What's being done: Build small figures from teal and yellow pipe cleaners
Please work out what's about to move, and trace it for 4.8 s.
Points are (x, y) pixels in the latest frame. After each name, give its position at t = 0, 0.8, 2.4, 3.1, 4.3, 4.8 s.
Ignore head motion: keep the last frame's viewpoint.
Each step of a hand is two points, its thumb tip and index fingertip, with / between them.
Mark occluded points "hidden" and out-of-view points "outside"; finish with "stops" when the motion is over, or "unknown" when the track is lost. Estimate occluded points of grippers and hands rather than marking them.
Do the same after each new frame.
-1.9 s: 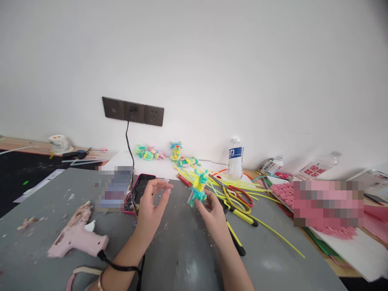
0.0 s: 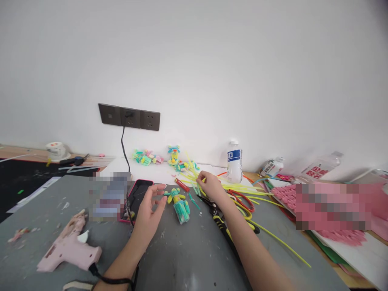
yellow pipe cleaner: (197, 179) (181, 214) (162, 243) (141, 246) (161, 242) (167, 240)
pink hot glue gun: (67, 246) (67, 246) (67, 246) hidden hidden (46, 205)
left hand: (166, 196)/(164, 189) (168, 196)/(168, 194) (103, 259)/(112, 239) unknown
right hand: (199, 180)/(198, 183) (166, 215)/(181, 224) (147, 252)/(155, 266) (126, 259)/(133, 268) (143, 251)/(147, 259) (147, 246)/(153, 252)

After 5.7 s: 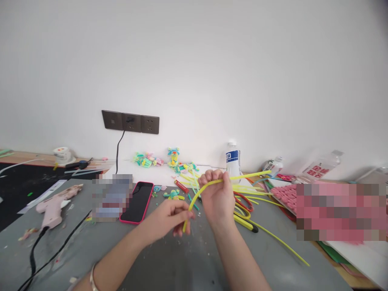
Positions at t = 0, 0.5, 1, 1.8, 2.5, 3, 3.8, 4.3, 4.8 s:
yellow pipe cleaner: (219, 181) (203, 176) (200, 184) (199, 175) (194, 178) (184, 178) (193, 191) stops
left hand: (195, 211)/(193, 222) (182, 187)/(181, 193) (174, 179)/(173, 186) (172, 182)/(169, 189) (178, 188)/(181, 196) (182, 204)/(184, 215) (180, 189)/(171, 209) (182, 194)/(174, 211) (181, 196)/(182, 218)
right hand: (220, 168)/(215, 181) (183, 177)/(182, 182) (181, 182)/(181, 185) (220, 169)/(212, 176) (191, 185)/(174, 181) (183, 194)/(166, 192) (186, 184)/(188, 199) (186, 185)/(188, 198) (189, 181)/(183, 188)

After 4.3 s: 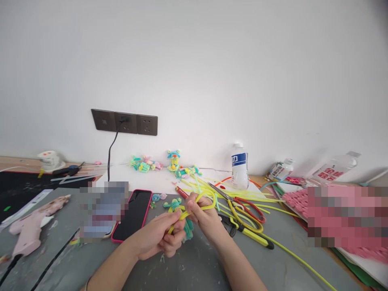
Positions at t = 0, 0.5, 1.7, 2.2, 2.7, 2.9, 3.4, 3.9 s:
yellow pipe cleaner: (198, 206) (199, 204) (196, 208) (197, 208) (197, 207) (195, 206) (194, 211) (194, 218)
left hand: (185, 211)/(176, 231) (184, 213)/(186, 241) (190, 220)/(181, 240) (190, 223)/(184, 237) (191, 222)/(188, 237) (190, 221)/(189, 240) (190, 226)/(180, 245) (187, 233)/(176, 255)
right hand: (190, 199)/(193, 214) (193, 193)/(186, 200) (184, 206)/(191, 209) (184, 207)/(190, 205) (186, 206)/(191, 204) (186, 207)/(188, 204) (193, 201)/(194, 207) (213, 192)/(208, 200)

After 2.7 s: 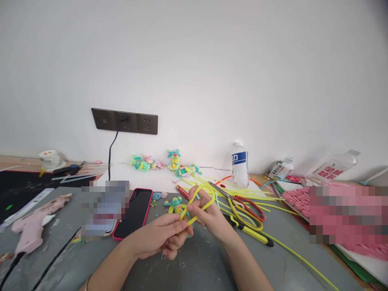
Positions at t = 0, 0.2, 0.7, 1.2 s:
yellow pipe cleaner: (197, 205) (195, 205) (194, 209) (195, 216)
left hand: (191, 220)/(188, 235) (190, 219)/(189, 237) (191, 224)/(180, 243) (187, 231)/(176, 252)
right hand: (187, 204)/(191, 202) (187, 205)/(189, 202) (193, 199)/(194, 206) (214, 191)/(208, 198)

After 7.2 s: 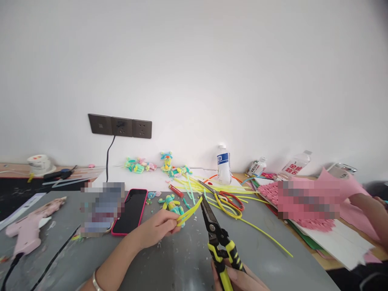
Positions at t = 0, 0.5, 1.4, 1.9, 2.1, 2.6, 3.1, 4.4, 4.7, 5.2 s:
yellow pipe cleaner: (189, 213) (193, 211) (179, 192) (179, 183) (180, 184) (177, 187) (191, 184) (179, 186) (181, 186) (181, 188)
short yellow pipe cleaner piece: hidden (191, 207) (174, 188) (159, 192) (162, 199) (154, 216) hidden hidden hidden hidden
black and yellow pliers: hidden (238, 230) (213, 200) stops
left hand: (180, 220)/(170, 231) (181, 213)/(178, 229) (177, 199)/(179, 206) (164, 194)/(165, 192) (164, 197)/(166, 191) (168, 193)/(168, 195) (162, 198)/(164, 199) (175, 198)/(171, 205) (166, 190)/(165, 197) (170, 191)/(169, 199)

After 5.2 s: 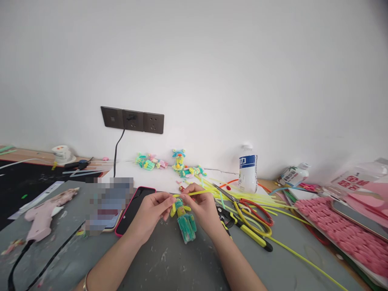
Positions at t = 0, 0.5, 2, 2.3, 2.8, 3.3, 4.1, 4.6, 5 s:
yellow pipe cleaner: (192, 194) (191, 203) (190, 195) (190, 195) (187, 192) (186, 187) (186, 192) (192, 195) (189, 191)
left hand: (178, 197)/(176, 204) (171, 191)/(170, 196) (172, 203)/(175, 202) (173, 205)/(174, 203) (175, 202)/(175, 199) (180, 205)/(178, 202) (171, 191)/(169, 194) (176, 204)/(176, 206) (180, 212)/(173, 209)
right hand: (180, 194)/(182, 199) (174, 198)/(177, 206) (177, 198)/(179, 203) (178, 198)/(179, 202) (180, 193)/(179, 196) (180, 193)/(181, 195) (181, 193)/(179, 196) (180, 200)/(179, 204) (179, 197)/(182, 200)

